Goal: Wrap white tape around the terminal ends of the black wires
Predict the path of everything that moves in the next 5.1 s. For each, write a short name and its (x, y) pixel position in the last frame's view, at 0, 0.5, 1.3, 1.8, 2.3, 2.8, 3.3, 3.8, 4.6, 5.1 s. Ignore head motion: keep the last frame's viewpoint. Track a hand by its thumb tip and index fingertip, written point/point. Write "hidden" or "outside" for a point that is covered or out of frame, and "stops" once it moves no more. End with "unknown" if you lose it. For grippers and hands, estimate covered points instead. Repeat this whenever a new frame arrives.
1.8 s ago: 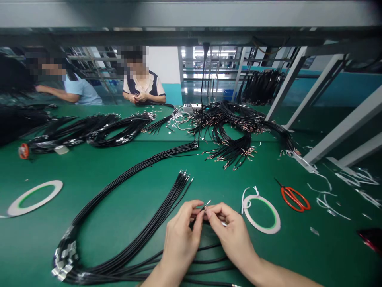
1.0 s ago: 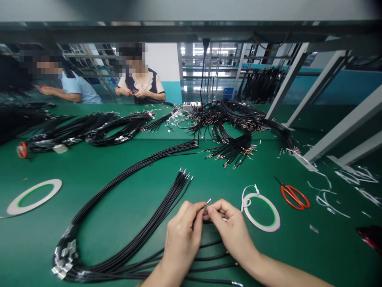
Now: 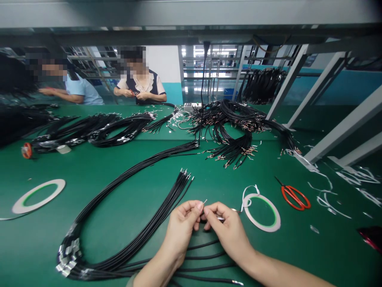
black wire with metal terminal: (203, 206) (203, 204) (204, 206) (203, 208) (204, 207) (206, 206) (206, 207) (207, 206) (212, 216) (205, 207)
small white tape strip: (220, 218) (224, 217) (224, 216) (222, 215) (221, 212) (214, 199) (213, 198) (213, 199) (217, 193) (206, 204)
left hand: (205, 203)/(206, 208) (206, 204)/(203, 204) (207, 203)/(206, 213) (205, 203)/(206, 218) (205, 203)/(206, 220) (208, 210)/(208, 211) (206, 212)/(209, 213) (208, 208)/(205, 209) (214, 221)/(215, 222) (205, 207)/(203, 207)
right hand: (206, 210)/(203, 217) (208, 207)/(205, 209) (209, 206)/(208, 213) (209, 207)/(206, 214) (208, 206)/(207, 213) (217, 195)/(214, 197) (212, 201)/(214, 198) (210, 207)/(216, 197) (225, 190)/(220, 190) (211, 205)/(206, 200)

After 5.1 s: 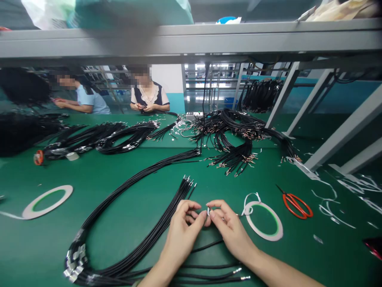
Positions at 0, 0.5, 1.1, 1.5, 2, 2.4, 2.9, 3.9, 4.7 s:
black wire with metal terminal: (207, 213) (205, 216) (207, 217) (208, 217) (206, 213) (207, 214) (210, 217) (186, 196) hidden
small white tape strip: (208, 210) (207, 216) (209, 215) (209, 214) (210, 213) (210, 215) hidden hidden (220, 193)
left hand: (207, 213)/(206, 213) (204, 214)/(205, 208) (207, 215)/(200, 205) (207, 215)/(204, 209) (204, 212)/(203, 212) (206, 215)/(209, 211) (208, 217)/(212, 215) (184, 203)/(185, 202) (204, 212)/(207, 221)
right hand: (213, 211)/(208, 206) (210, 215)/(204, 211) (208, 219)/(200, 208) (209, 218)/(204, 202) (211, 217)/(212, 193) (210, 218)/(212, 193) (209, 220)/(211, 193) (216, 204)/(212, 207) (220, 199)/(217, 194)

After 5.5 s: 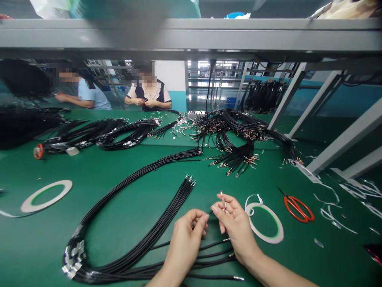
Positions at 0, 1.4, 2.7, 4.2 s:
small white tape strip: (223, 200) hidden hidden (222, 214)
left hand: (208, 215)/(209, 222) (209, 218)/(212, 213) (211, 212)/(213, 209) (210, 207)/(208, 209)
right hand: (215, 206)/(218, 196) (217, 212)/(218, 222) (215, 210)/(215, 220) (213, 210)/(213, 215)

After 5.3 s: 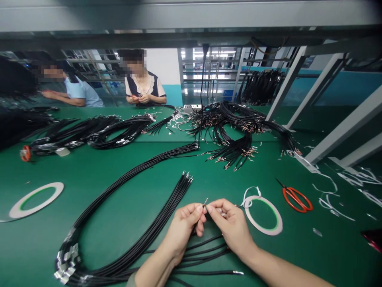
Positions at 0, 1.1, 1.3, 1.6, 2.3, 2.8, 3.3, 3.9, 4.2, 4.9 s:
black wire with metal terminal: (204, 206) (204, 207) (204, 207) (204, 206) (206, 208) stops
small white tape strip: (223, 214) hidden hidden hidden hidden (218, 196) (219, 198) stops
left hand: (206, 206)/(207, 218) (208, 208)/(207, 212) (208, 207)/(206, 211) (208, 208)/(206, 212) (209, 211)/(209, 219) (210, 215)/(210, 216) (210, 213)/(209, 216) (213, 215)/(209, 216) (212, 213)/(213, 218) (210, 212)/(211, 216)
right hand: (210, 207)/(208, 212) (209, 206)/(208, 211) (208, 207)/(208, 212) (208, 206)/(208, 212) (209, 203)/(208, 207) (220, 196)/(216, 192) (212, 205)/(216, 193) (216, 200)/(217, 194) (214, 201)/(216, 196) (211, 207)/(214, 195)

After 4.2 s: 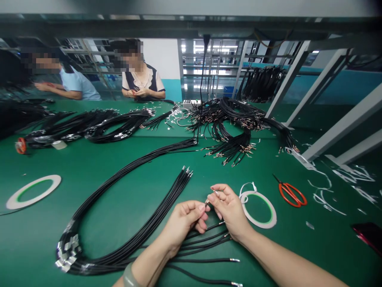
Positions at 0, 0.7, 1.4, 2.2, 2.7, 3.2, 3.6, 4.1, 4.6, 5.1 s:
black wire with metal terminal: (207, 203) (205, 203) (204, 201) stops
left hand: (208, 206)/(210, 211) (207, 205)/(208, 209) (208, 204)/(205, 205) (206, 201)/(202, 204) (206, 202)/(203, 203) (206, 201)/(203, 204) (205, 201)/(204, 203) (204, 201)/(206, 205) stops

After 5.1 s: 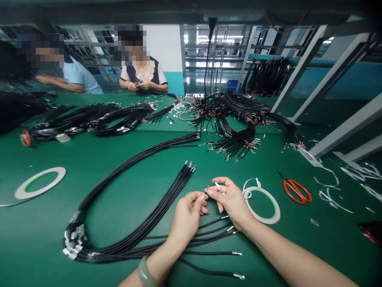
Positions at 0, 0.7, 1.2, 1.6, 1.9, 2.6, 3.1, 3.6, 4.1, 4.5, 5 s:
left hand: (207, 195)/(209, 200) (209, 195)/(207, 197) (208, 195)/(204, 198) (208, 195)/(204, 199) (208, 195)/(206, 199) (208, 196)/(209, 202) (209, 195)/(209, 199) (209, 195)/(204, 199) (209, 196)/(205, 201) (207, 197)/(211, 192) (205, 196)/(209, 192)

